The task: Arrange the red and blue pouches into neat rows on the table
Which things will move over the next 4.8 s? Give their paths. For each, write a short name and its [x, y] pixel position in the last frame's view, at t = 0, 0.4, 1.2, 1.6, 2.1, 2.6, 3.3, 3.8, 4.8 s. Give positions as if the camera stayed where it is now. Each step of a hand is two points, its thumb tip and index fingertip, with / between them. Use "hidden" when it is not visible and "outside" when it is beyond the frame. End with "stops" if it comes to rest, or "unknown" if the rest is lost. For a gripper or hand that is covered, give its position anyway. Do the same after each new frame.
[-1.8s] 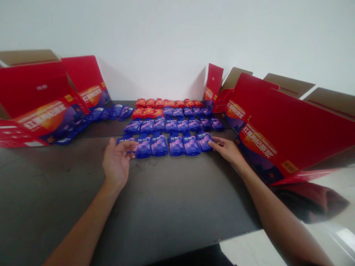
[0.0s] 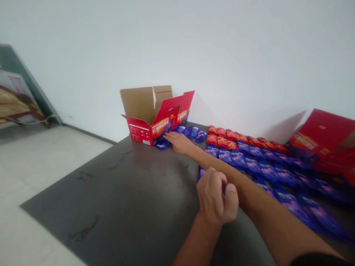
blue pouch: hidden hidden [172, 130] [242, 166] [271, 186] [289, 189] outside outside outside
blue pouch: hidden hidden [174, 132] [233, 172] [249, 191] [251, 202] [249, 196] stops
left hand: [230, 185]/[229, 188] [231, 185]/[230, 190] [225, 180]/[226, 184] [197, 164]/[191, 157] [255, 191]/[246, 182] [263, 200]/[254, 186] [257, 196]/[254, 187] [259, 198]/[254, 188] [260, 196]/[254, 186]
right hand: [174, 145]/[164, 137] [164, 141]/[160, 139] [180, 126]/[177, 124] [242, 151]/[238, 153] [267, 177]/[258, 182] [281, 177]/[274, 184] outside outside outside

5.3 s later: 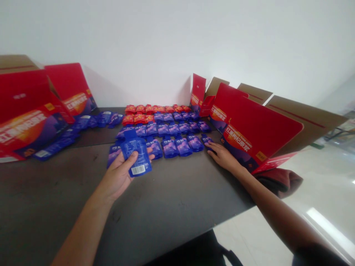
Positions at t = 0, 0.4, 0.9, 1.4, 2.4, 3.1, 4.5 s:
blue pouch: [136, 155] [138, 155] [148, 161] [154, 160] [194, 138] [208, 140] [208, 142]
left hand: [140, 151]/[143, 145] [141, 152]/[145, 147] [151, 158]/[152, 152] [155, 159]/[157, 154] [157, 159]/[161, 152] [159, 160]/[164, 156] [160, 161]/[164, 158]
right hand: [209, 151]/[204, 144] [208, 151]/[204, 143] [207, 151]/[204, 142] [169, 174]/[167, 161] [197, 141]/[197, 143] [212, 138]/[210, 138] [211, 138]/[212, 139]

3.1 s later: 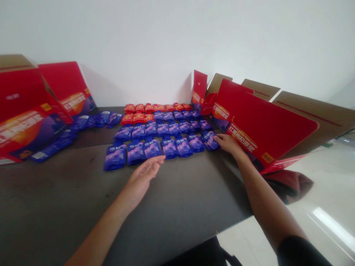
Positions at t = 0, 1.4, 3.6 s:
blue pouch: [45, 154] [45, 154] [37, 155]
right hand: [214, 138]/[212, 138] [213, 138]/[214, 139] [59, 151]/[44, 151]

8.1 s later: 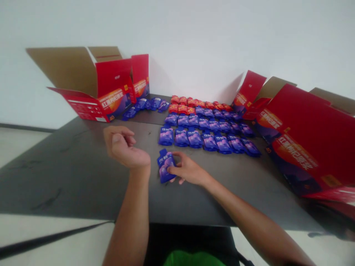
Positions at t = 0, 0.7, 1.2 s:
left hand: [118, 136]/[128, 138] [124, 135]/[135, 140] unknown
right hand: [168, 170]/[170, 155] [164, 171]/[171, 153] [159, 188]/[158, 173]

